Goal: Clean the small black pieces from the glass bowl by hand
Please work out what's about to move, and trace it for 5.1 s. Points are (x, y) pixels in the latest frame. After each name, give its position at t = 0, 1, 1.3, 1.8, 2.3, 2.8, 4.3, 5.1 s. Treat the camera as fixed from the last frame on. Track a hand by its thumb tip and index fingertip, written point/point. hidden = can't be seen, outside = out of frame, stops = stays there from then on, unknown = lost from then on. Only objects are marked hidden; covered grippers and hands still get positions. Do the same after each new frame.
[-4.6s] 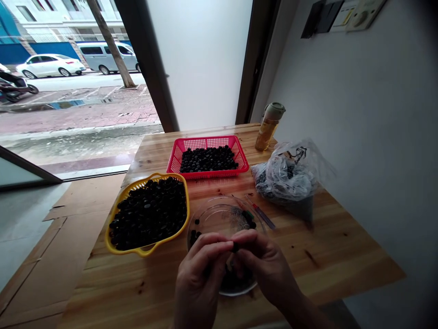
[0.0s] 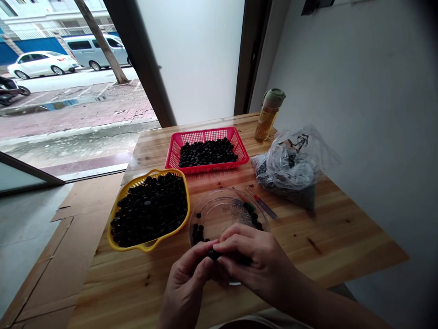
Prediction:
small black plastic insert: (216, 254) (226, 279) (223, 277) (216, 271) (210, 191) hidden hidden hidden
small black plastic shell: (212, 254) (224, 279) (221, 277) (214, 271) (210, 191) hidden hidden hidden
small black plastic insert: hidden hidden hidden hidden hidden hidden (250, 231) (247, 240)
left hand: (211, 257)/(217, 244) (222, 278)/(236, 269) (217, 279)/(231, 270) (209, 273)/(221, 262) (193, 246)/(196, 221) (187, 230)/(195, 225) (233, 231)/(239, 239) (230, 236)/(237, 247)
right hand: (220, 259)/(212, 258) (238, 313)/(210, 266) (233, 313)/(212, 257) (222, 293)/(203, 244) (206, 195)/(207, 189) (207, 223)/(203, 225) (253, 234)/(245, 231) (247, 244)/(245, 241)

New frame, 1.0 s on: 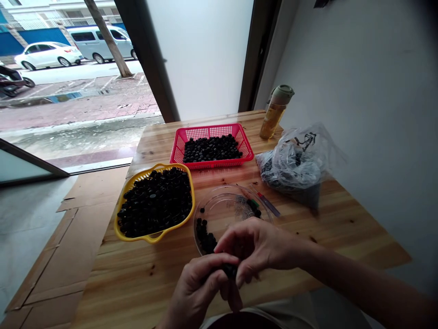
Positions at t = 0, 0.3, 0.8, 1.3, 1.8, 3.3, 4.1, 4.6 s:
small black plastic insert: (231, 271) (228, 269) (221, 263) (217, 186) hidden hidden hidden hidden
small black plastic shell: (229, 271) (226, 269) (220, 263) (217, 186) hidden hidden hidden hidden
small black plastic insert: hidden hidden hidden hidden hidden (254, 226) (251, 235) (244, 243)
left hand: (227, 270)/(240, 262) (222, 270)/(235, 263) (214, 264)/(226, 255) (199, 239)/(202, 215) (193, 223)/(200, 219) (237, 226)/(243, 234) (235, 231)/(241, 242) (231, 241)/(232, 236)
right hand: (243, 302)/(215, 258) (238, 302)/(217, 250) (228, 283)/(209, 236) (212, 190)/(213, 184) (211, 218)/(207, 219) (257, 230)/(250, 226) (251, 238)/(249, 236) (246, 246)/(244, 244)

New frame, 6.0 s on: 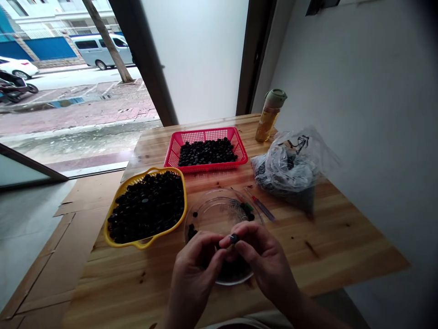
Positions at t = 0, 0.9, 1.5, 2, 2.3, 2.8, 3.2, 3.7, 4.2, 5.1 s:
small black plastic insert: (234, 239) (233, 241) (232, 243) (221, 246) (218, 249) (217, 255) (213, 256) (215, 267) (220, 274) (214, 264)
small black plastic shell: (179, 226) (215, 241) (220, 244) (211, 247) (212, 250) (213, 255) (209, 256) (213, 267) (218, 273) (213, 265)
left hand: (223, 248)/(227, 242) (218, 247)/(219, 235) (221, 249)/(221, 239) (210, 252)/(210, 238) (212, 254)/(208, 240) (211, 260)/(207, 248) (210, 259)/(207, 248) (212, 268)/(216, 260) (214, 280)/(220, 267) (212, 272)/(218, 258)
right hand: (237, 242)/(236, 238) (234, 244)/(234, 240) (233, 249)/(231, 244) (225, 252)/(220, 246) (222, 256)/(215, 252) (220, 261)/(213, 257) (216, 261)/(212, 262) (215, 278)/(217, 268) (223, 289)/(221, 278) (214, 276)/(213, 278)

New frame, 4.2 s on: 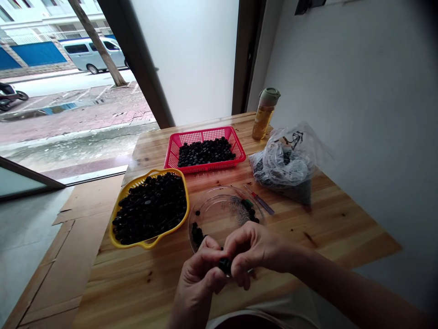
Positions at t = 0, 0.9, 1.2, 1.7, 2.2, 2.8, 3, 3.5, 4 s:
small black plastic insert: (226, 265) (220, 257) (218, 164) hidden hidden hidden hidden hidden hidden
small black plastic shell: (224, 265) (218, 258) (218, 164) hidden hidden hidden hidden hidden hidden
left hand: (220, 271)/(225, 259) (218, 265)/(223, 252) (182, 248)/(186, 232) (197, 216)/(201, 217) (199, 211)/(203, 211) (201, 214)/(206, 214) (201, 218)/(206, 219) (228, 217)/(233, 217) (221, 211)/(223, 216)
right hand: (229, 278)/(226, 270) (221, 266)/(219, 270) (213, 168)/(216, 172) (205, 201)/(204, 202) (199, 214)/(196, 215) (195, 226)/(196, 223) (200, 228)/(201, 228) (246, 213)/(252, 206) (247, 222)/(252, 211)

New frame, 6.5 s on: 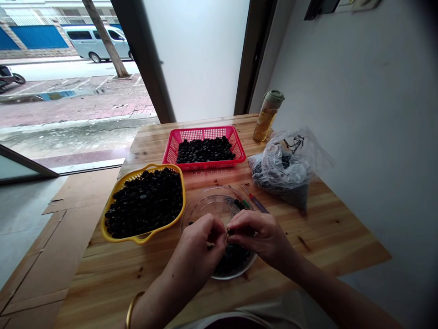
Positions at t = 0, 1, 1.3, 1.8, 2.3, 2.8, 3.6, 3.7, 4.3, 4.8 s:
small black plastic insert: (230, 233) (230, 225) (230, 225) (225, 228) (230, 220) (231, 233) (227, 229) (225, 230) (220, 233) (218, 235)
small black plastic shell: hidden hidden hidden (159, 218) (220, 228) (209, 229) (213, 230) (214, 230) (215, 233) (214, 236)
left hand: (221, 236)/(223, 243) (162, 204)/(169, 206) (161, 205)/(168, 205) (173, 209)/(176, 206) (219, 233)/(228, 219) (212, 234)/(212, 224) (215, 233)/(215, 226) (215, 234)/(214, 226) (216, 240)/(216, 229) (215, 241)/(215, 232)
right hand: (227, 242)/(227, 235) (231, 227)/(229, 224) (231, 227)/(230, 223) (225, 232)/(223, 228) (230, 223)/(228, 219) (232, 236)/(229, 230) (226, 234)/(223, 231) (224, 236)/(222, 233) (223, 238)/(220, 237) (220, 243)/(217, 238)

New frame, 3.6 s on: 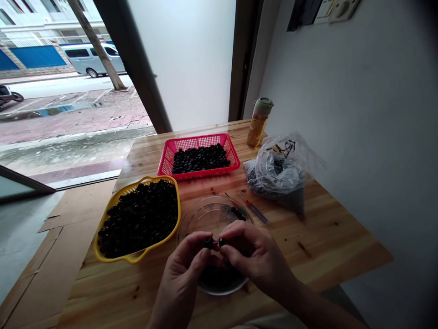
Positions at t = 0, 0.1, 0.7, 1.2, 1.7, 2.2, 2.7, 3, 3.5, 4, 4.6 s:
small black plastic insert: (222, 242) (220, 243) (215, 247) (213, 249) (215, 262) (211, 260) (210, 262) (211, 265) (212, 269) (210, 274) (205, 275)
small black plastic shell: (208, 243) (209, 243) (210, 247) (209, 250) (213, 262) (209, 260) (208, 262) (209, 265) (210, 269) (208, 274) (204, 275)
left hand: (209, 247)/(211, 238) (210, 248)/(210, 239) (211, 254)/(211, 242) (210, 256)/(211, 245) (210, 267)/(214, 255) (210, 264)/(211, 252) (208, 266)/(210, 256) (208, 270)/(210, 258) (208, 272)/(211, 262) (205, 277)/(211, 270) (200, 275)/(207, 270)
right hand: (221, 248)/(218, 244) (219, 250)/(217, 247) (218, 252)/(215, 251) (215, 257)/(212, 252) (218, 281)/(218, 259) (216, 270)/(218, 260) (216, 270)/(218, 260) (214, 273)/(215, 256) (214, 277)/(210, 268) (211, 286)/(210, 275) (204, 287)/(202, 282)

